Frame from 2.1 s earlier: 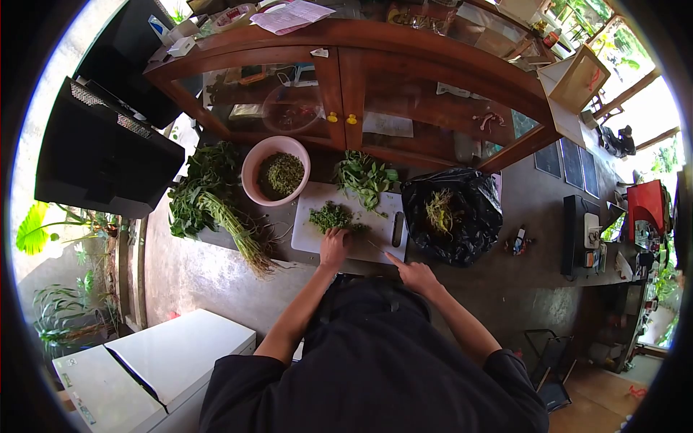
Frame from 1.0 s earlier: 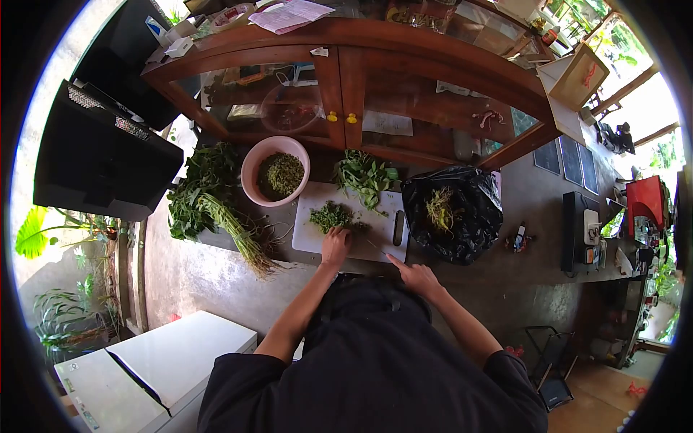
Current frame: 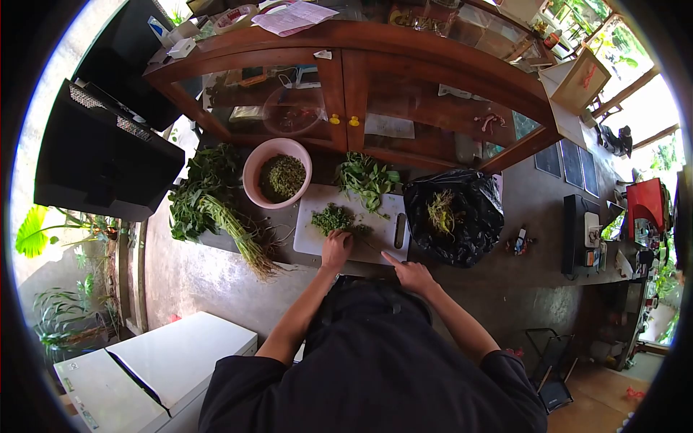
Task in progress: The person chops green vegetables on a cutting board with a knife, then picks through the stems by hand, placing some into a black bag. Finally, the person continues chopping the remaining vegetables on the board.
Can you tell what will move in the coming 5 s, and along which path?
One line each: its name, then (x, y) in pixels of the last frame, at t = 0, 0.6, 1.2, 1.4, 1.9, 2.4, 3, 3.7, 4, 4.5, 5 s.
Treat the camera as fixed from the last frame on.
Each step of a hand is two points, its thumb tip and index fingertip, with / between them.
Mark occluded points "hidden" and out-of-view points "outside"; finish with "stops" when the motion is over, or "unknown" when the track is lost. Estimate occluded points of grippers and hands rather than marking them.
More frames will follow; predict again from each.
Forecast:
kitchen knife: (377, 250) (368, 250) (359, 231) (360, 235) (398, 234) (400, 233) (398, 257) stops
left hand: (350, 235)/(350, 232) (335, 241)/(333, 232) (327, 226)/(329, 223) (328, 225)/(330, 220) (350, 221)/(347, 215) (353, 217)/(352, 213) (361, 209)/(363, 202) (367, 206)/(365, 203) (362, 207)/(365, 210) (368, 211)/(370, 211) (372, 209)/(374, 208)
right hand: (399, 269)/(385, 249) (387, 257)/(388, 251) (379, 239)/(378, 232) (379, 243)/(380, 237) (392, 253)/(401, 245) (395, 242)/(406, 240) (386, 220)/(387, 210) (378, 213)/(379, 211) (381, 209)/(378, 209) (375, 216)/(374, 211) (378, 216)/(380, 214)

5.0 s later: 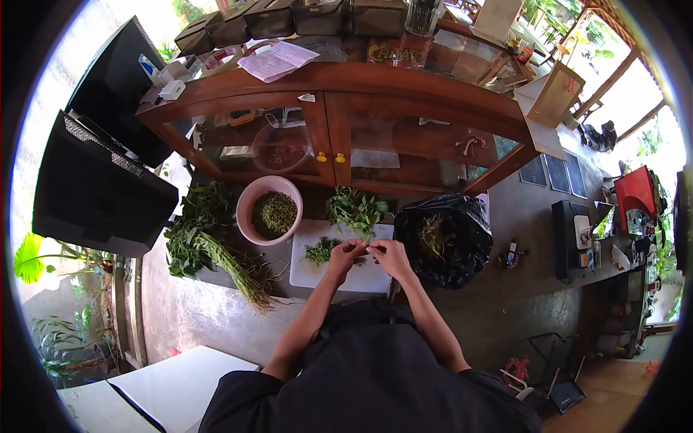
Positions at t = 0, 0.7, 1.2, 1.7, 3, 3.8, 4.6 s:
kitchen knife: (392, 284) (392, 284) (392, 284) (392, 284) (390, 265) (383, 260) (370, 284)
small bunch of green stems: (366, 246) (360, 252) (352, 256) (350, 257) (339, 274) (334, 269) (338, 269)
left hand: (363, 241)/(364, 240) (356, 246)/(358, 248) (347, 252)/(349, 256) (352, 257)/(349, 249) (341, 274)/(341, 270) stops
right hand: (369, 247)/(371, 245) (365, 251)/(364, 251) (359, 250)/(356, 251) (356, 255)/(353, 255) (379, 277)/(388, 270) (386, 283)/(394, 271) (395, 300)/(379, 284)

